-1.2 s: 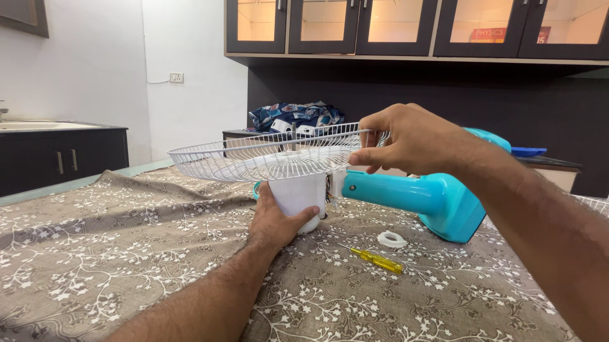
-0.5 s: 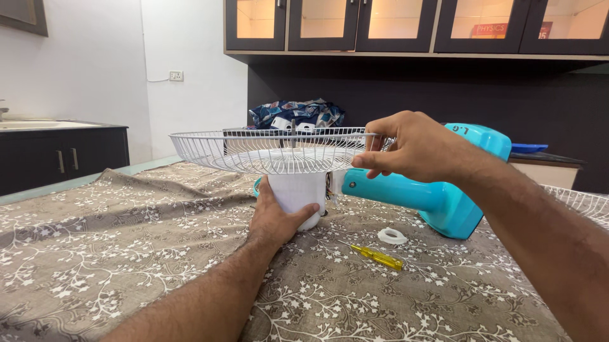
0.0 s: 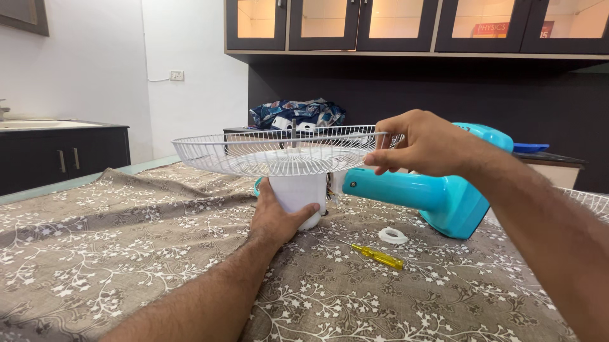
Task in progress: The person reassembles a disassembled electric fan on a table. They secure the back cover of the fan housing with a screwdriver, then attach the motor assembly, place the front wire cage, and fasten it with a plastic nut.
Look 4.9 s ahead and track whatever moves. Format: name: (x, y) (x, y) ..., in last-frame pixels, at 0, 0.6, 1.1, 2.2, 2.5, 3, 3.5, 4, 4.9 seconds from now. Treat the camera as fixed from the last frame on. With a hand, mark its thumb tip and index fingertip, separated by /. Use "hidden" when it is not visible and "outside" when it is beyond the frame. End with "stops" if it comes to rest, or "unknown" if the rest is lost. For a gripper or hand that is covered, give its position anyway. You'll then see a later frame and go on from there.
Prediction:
white plastic ring nut: (392, 236) (392, 236) (392, 236) (379, 231) (381, 242) (381, 240) (391, 99) (287, 119) (294, 152)
right hand: (365, 160)/(383, 162) (370, 170)/(379, 169) (393, 138)/(396, 134) (372, 233)/(378, 227) (370, 246)/(375, 237) (373, 247)/(376, 237) (420, 87)/(399, 101) (288, 119)/(292, 110) (289, 151)/(293, 120)

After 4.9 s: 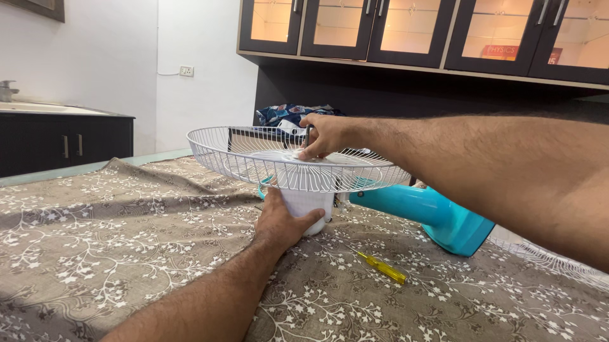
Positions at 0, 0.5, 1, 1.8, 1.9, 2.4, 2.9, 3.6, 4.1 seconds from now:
right hand: (299, 155)/(305, 124) (303, 154)/(306, 136) (306, 150)/(308, 147) (322, 148)/(316, 136) (325, 146)/(316, 135) (306, 148)/(313, 152) (304, 148)/(310, 150) (306, 150)/(311, 131) (310, 151)/(308, 141)

